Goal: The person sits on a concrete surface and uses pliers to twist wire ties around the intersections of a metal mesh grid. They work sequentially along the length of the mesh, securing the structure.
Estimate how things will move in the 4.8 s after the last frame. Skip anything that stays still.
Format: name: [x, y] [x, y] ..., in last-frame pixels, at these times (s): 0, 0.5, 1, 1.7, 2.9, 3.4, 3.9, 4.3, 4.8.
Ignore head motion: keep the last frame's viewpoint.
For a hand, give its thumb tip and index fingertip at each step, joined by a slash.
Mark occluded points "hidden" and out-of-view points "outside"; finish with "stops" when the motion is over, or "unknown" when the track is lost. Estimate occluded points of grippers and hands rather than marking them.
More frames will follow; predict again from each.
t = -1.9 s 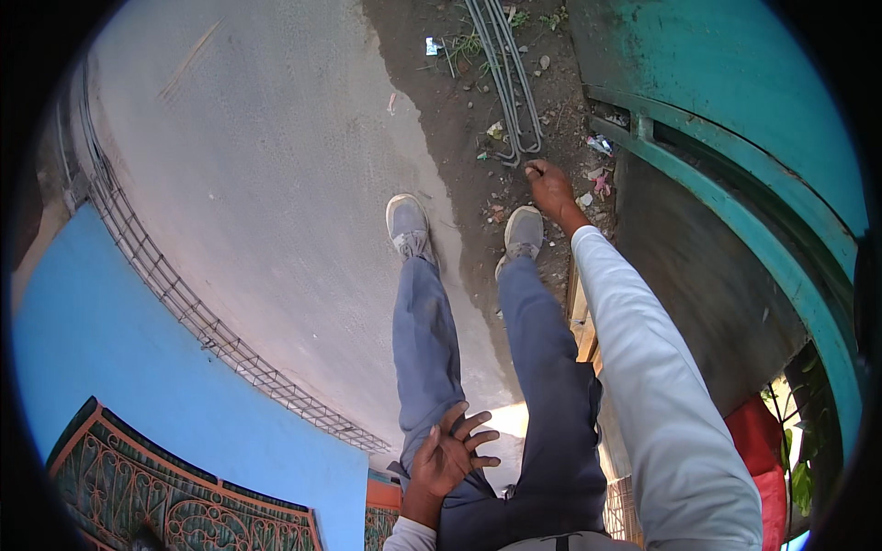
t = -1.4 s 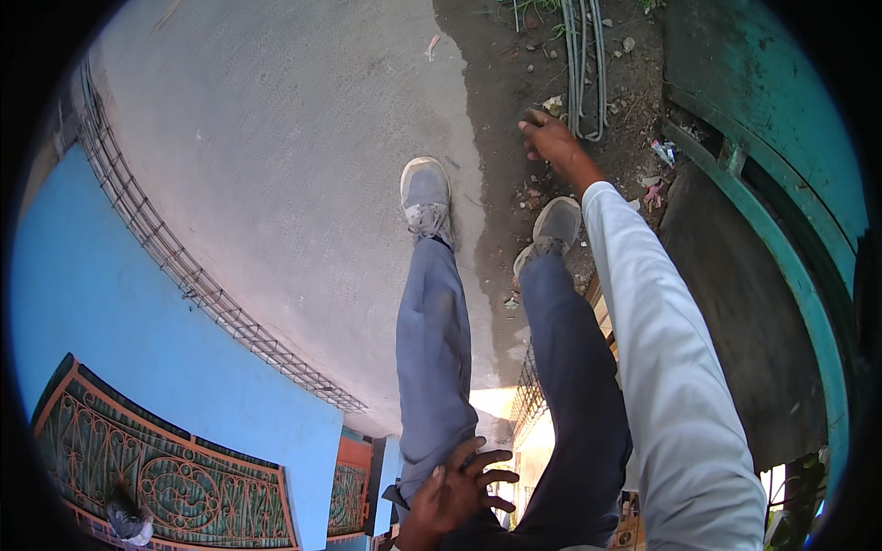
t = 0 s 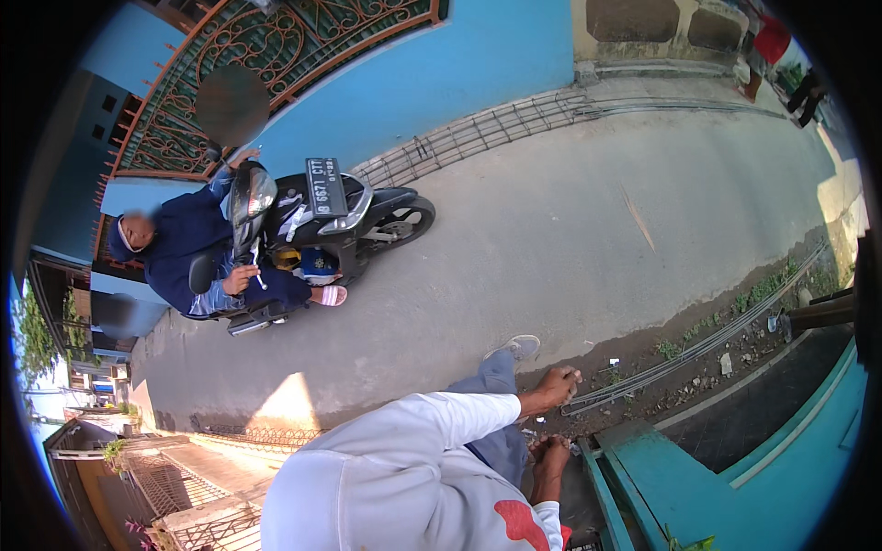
thin tie wire: [557, 427] [576, 410] [599, 374] [504, 262] [468, 236] [402, 249] [352, 276] [344, 256] [309, 231]
left hand: [581, 373]/[581, 382] [592, 378]/[593, 385] [581, 375]/[580, 381] [506, 219]/[516, 227] [442, 214]/[452, 214] [376, 234]/[386, 232] [325, 262]/[335, 258] [319, 255]/[330, 252] [277, 244]/[287, 242]
right hand: [553, 435]/[553, 434] [572, 428]/[573, 431] [613, 386]/[619, 370] [509, 270]/[501, 279] [479, 243]/[478, 253] [426, 251]/[424, 252] [369, 276]/[369, 278] [354, 261]/[358, 265] [324, 221]/[329, 224]

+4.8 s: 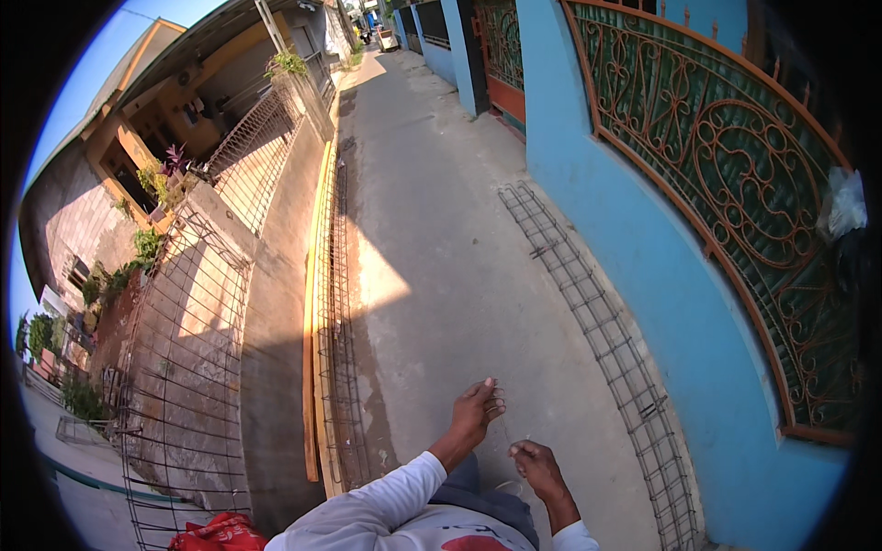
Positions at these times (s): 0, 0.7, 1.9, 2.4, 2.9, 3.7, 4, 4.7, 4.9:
thin tie wire: [504, 428] [535, 328] [577, 242] [586, 194] [596, 192] [616, 201] [618, 204] stops
left hand: [490, 380]/[497, 384] [528, 285]/[532, 292] [573, 226]/[575, 233] [586, 182]/[586, 189] [586, 193]/[586, 200] [607, 193]/[608, 198] [610, 197]/[612, 200] [615, 189]/[618, 195] [615, 188]/[618, 194]
right hand: [514, 451]/[510, 456] [541, 345]/[538, 354] [583, 244]/[578, 250] [597, 199]/[596, 199] [606, 194]/[609, 193] [627, 209]/[629, 215] stops

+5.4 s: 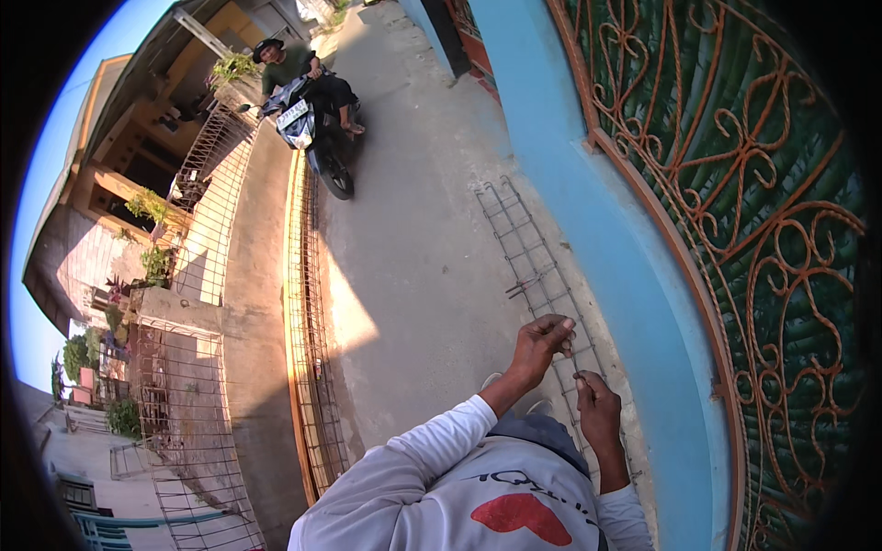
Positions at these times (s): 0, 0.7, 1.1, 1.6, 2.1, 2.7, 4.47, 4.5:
thin tie wire: [575, 364] [574, 355] [560, 373] [526, 367] [486, 322] hidden hidden hidden
left hand: [568, 323]/[572, 328] [566, 330]/[571, 335] [547, 334]/[555, 339] [510, 329]/[517, 334] [445, 306]/[451, 306] [390, 333]/[383, 340] [363, 179]/[358, 181] [363, 178]/[358, 180]
right hand: [579, 384]/[576, 379] [579, 370]/[569, 374] [567, 393]/[559, 401] [533, 383]/[523, 386] [493, 341]/[491, 342] [474, 316]/[478, 319] [394, 235]/[394, 239] [392, 234]/[393, 237]

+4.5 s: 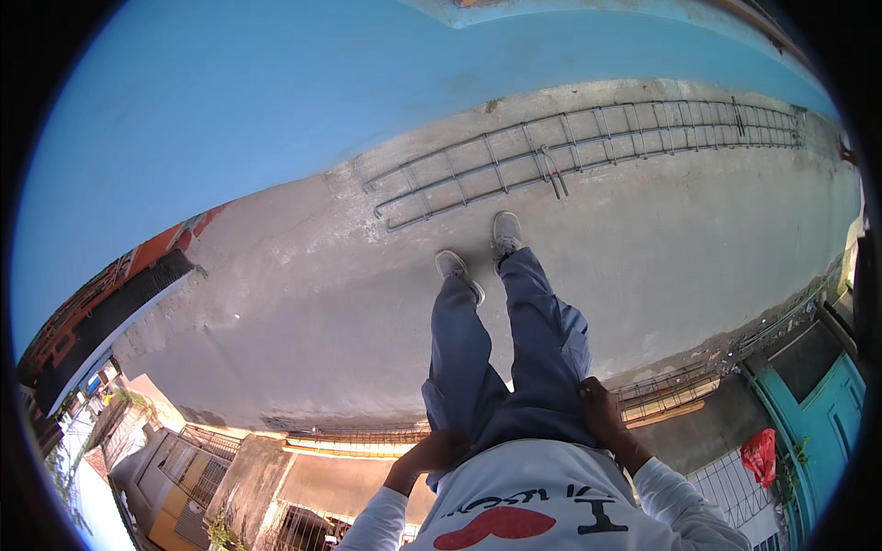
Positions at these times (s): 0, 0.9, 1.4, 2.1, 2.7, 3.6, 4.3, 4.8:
thin tie wire: hidden [446, 169] [444, 174] [440, 145] [448, 151] stops
left hand: [469, 445]/[463, 447] [449, 302]/[450, 314] [430, 173]/[428, 175] [436, 133]/[435, 137] [439, 154]/[444, 154] [449, 148]/[450, 144] [445, 151]/[446, 148] [446, 139]/[445, 141]
right hand: [581, 390]/[581, 386] [446, 181]/[444, 184] [454, 170]/[453, 171] [446, 151]/[447, 153] stops

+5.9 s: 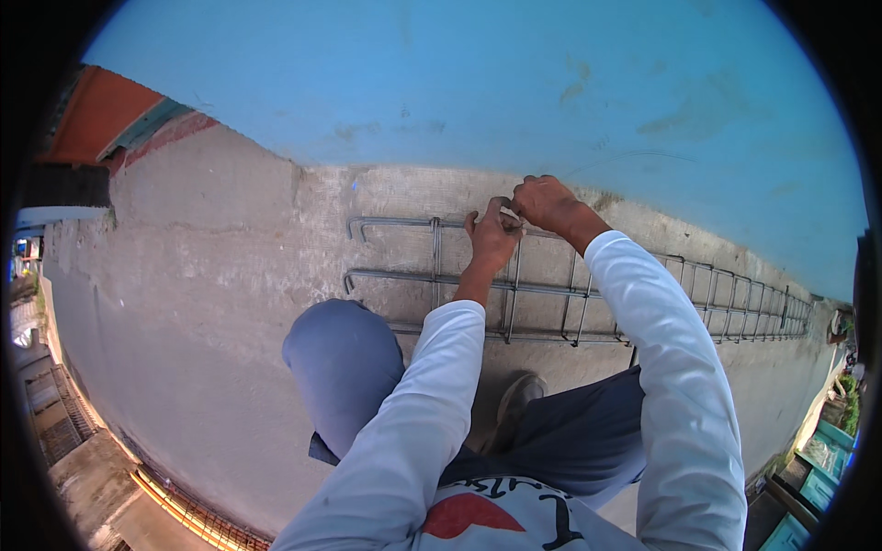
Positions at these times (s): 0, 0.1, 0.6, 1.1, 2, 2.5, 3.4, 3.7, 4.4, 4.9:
thin tie wire: [513, 215] [510, 213] [524, 222] [528, 230] [517, 226] stops
metal pliers with red-marked handles: [642, 331] [642, 331] [642, 331] [642, 331] [642, 331] [640, 327] [591, 275] [568, 216] [551, 206] [552, 224]
left hand: [521, 232]/[512, 208] [520, 231]/[509, 208] [521, 231]/[513, 214] [521, 230]/[514, 215] [522, 222]/[512, 221] [518, 215]/[506, 218] [510, 244]/[503, 240] [522, 242]/[513, 239] [527, 243]/[517, 235] [537, 246]/[519, 222]
right hand: [523, 210]/[525, 210] [522, 209]/[522, 209] [530, 219]/[528, 222] [536, 232]/[539, 230] [602, 218]/[603, 236] [627, 336]/[637, 330] [610, 303]/[595, 273] [598, 220]/[567, 214] [579, 207]/[553, 208] [581, 227]/[585, 223]

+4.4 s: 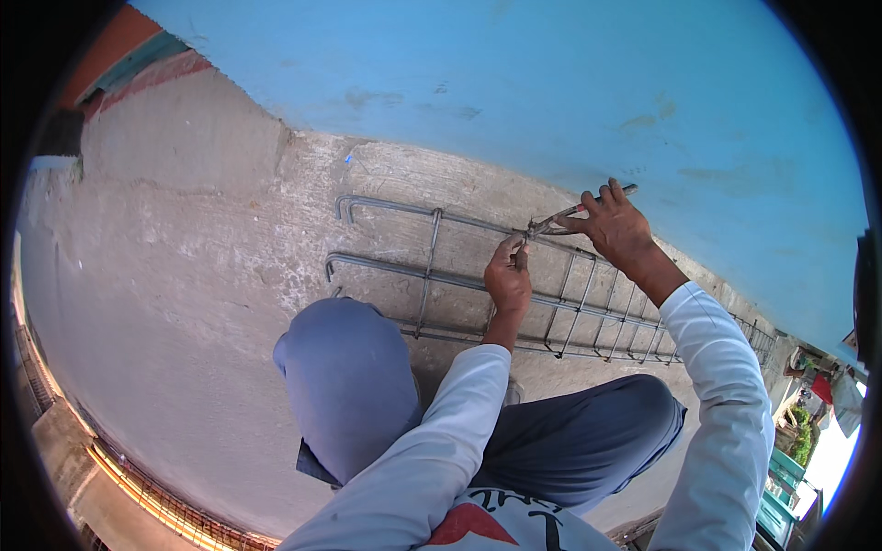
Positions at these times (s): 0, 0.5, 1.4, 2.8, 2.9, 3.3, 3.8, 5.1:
metal pliers with red-marked handles: [568, 219] [565, 237] [574, 243] [588, 248] [590, 250] [587, 229] [590, 243] [597, 248]
left hand: [527, 247]/[518, 237] [539, 253]/[525, 226] [588, 244]/[575, 199] [585, 241]/[588, 218] [583, 242]/[589, 227] [584, 235]/[587, 216] [592, 244]/[589, 227] [587, 244]/[596, 221]
right hand: [592, 222]/[563, 218] [590, 244]/[593, 239] [597, 257]/[614, 256] [609, 276]/[618, 270] [612, 271]/[614, 259] [618, 225]/[616, 213] [600, 261]/[619, 264] [630, 260]/[633, 242]

